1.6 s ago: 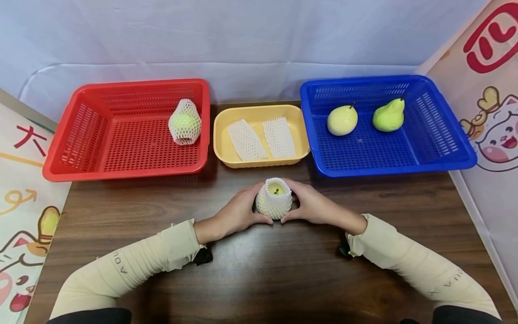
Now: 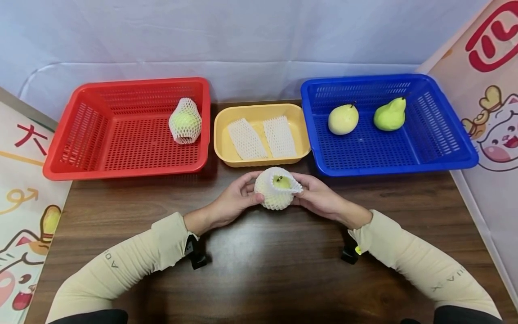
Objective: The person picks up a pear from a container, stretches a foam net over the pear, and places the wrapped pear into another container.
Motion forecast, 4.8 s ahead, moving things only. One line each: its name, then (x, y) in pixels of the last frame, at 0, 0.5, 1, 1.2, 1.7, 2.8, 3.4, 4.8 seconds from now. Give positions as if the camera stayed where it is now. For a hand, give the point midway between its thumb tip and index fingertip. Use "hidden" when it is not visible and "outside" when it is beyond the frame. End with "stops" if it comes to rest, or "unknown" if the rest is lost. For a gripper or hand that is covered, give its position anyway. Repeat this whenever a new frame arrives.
round yellow pear: (275, 190) (275, 191) (275, 191) (274, 191) (272, 189) (273, 182) (273, 179) (271, 187)
white foam net sleeve: (276, 189) (276, 189) (277, 190) (275, 190) (273, 188) (274, 183) (273, 179) (271, 187)
left hand: (271, 184) (271, 184) (270, 184) (269, 181) (265, 170) (269, 176) (265, 170) (273, 184)
right hand: (289, 182) (290, 180) (288, 177) (287, 177) (289, 177) (291, 167) (290, 171) (287, 182)

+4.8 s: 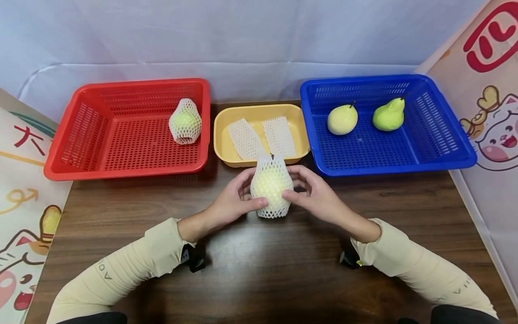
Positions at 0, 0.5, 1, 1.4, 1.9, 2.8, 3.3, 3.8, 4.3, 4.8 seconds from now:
round yellow pear: (271, 187) (268, 185) (253, 185) (187, 147) (118, 114) (136, 128) (146, 128) (152, 129) stops
white foam net sleeve: (271, 187) (268, 186) (253, 187) (187, 148) (117, 114) (135, 127) (145, 127) (151, 128) stops
left hand: (272, 184) (269, 181) (258, 177) (195, 140) (133, 106) (149, 125) (160, 126) (165, 127) (165, 126) (158, 120)
right hand: (287, 182) (289, 183) (312, 174) (327, 170) stops

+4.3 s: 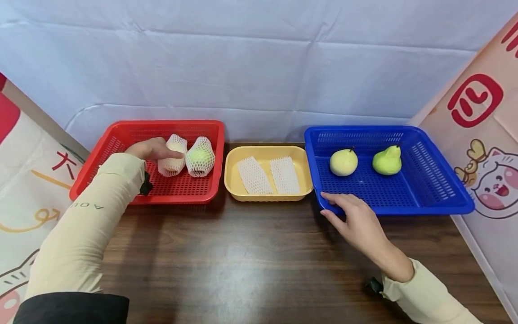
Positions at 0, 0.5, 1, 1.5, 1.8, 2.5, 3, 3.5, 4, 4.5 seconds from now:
left hand: (182, 155) (177, 150) (169, 138) (178, 145) (187, 154) (216, 191) (216, 194) stops
right hand: (327, 203) (327, 203) (327, 203) (327, 203) (327, 203) (327, 203) (327, 202) (336, 183) (364, 129) (355, 142)

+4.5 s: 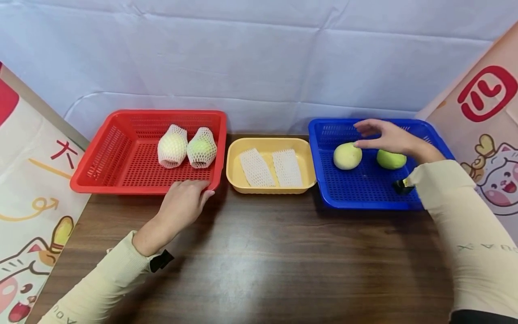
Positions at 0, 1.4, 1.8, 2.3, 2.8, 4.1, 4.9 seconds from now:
round yellow pear: (347, 156) (347, 155) (347, 156) (348, 155) (354, 149) (343, 164) (302, 207)
right hand: (360, 136) (349, 154) (348, 155) (348, 154) (353, 148) (339, 166) (300, 208)

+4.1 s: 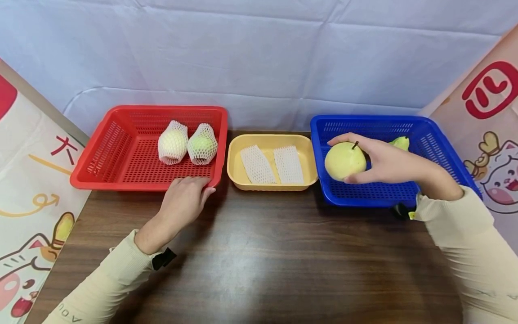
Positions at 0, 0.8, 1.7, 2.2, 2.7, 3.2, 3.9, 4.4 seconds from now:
round yellow pear: (346, 162) (304, 204) (275, 242) (275, 238) (274, 237) (273, 235) stops
right hand: (341, 163) (302, 205) (274, 242) (273, 238) (272, 237) (273, 234) (274, 229) (281, 198)

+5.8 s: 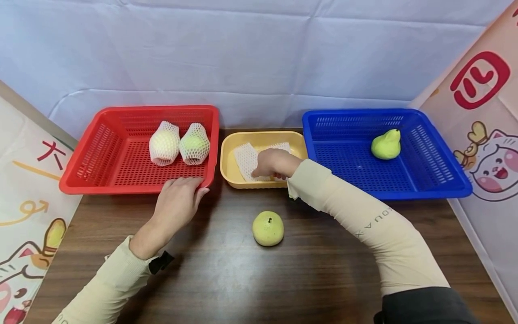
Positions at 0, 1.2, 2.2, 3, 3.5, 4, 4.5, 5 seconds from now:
white foam net sleeve: (250, 162) (250, 162) (251, 159) (254, 153) (260, 151) (263, 160) (262, 169) (260, 180)
left hand: (211, 185) (211, 186) (211, 185) (211, 185) (211, 184) (210, 184) (212, 181) (219, 163)
right hand: (264, 175) (271, 173) (269, 169) (275, 164) (283, 163) (289, 173) (292, 186) (294, 197)

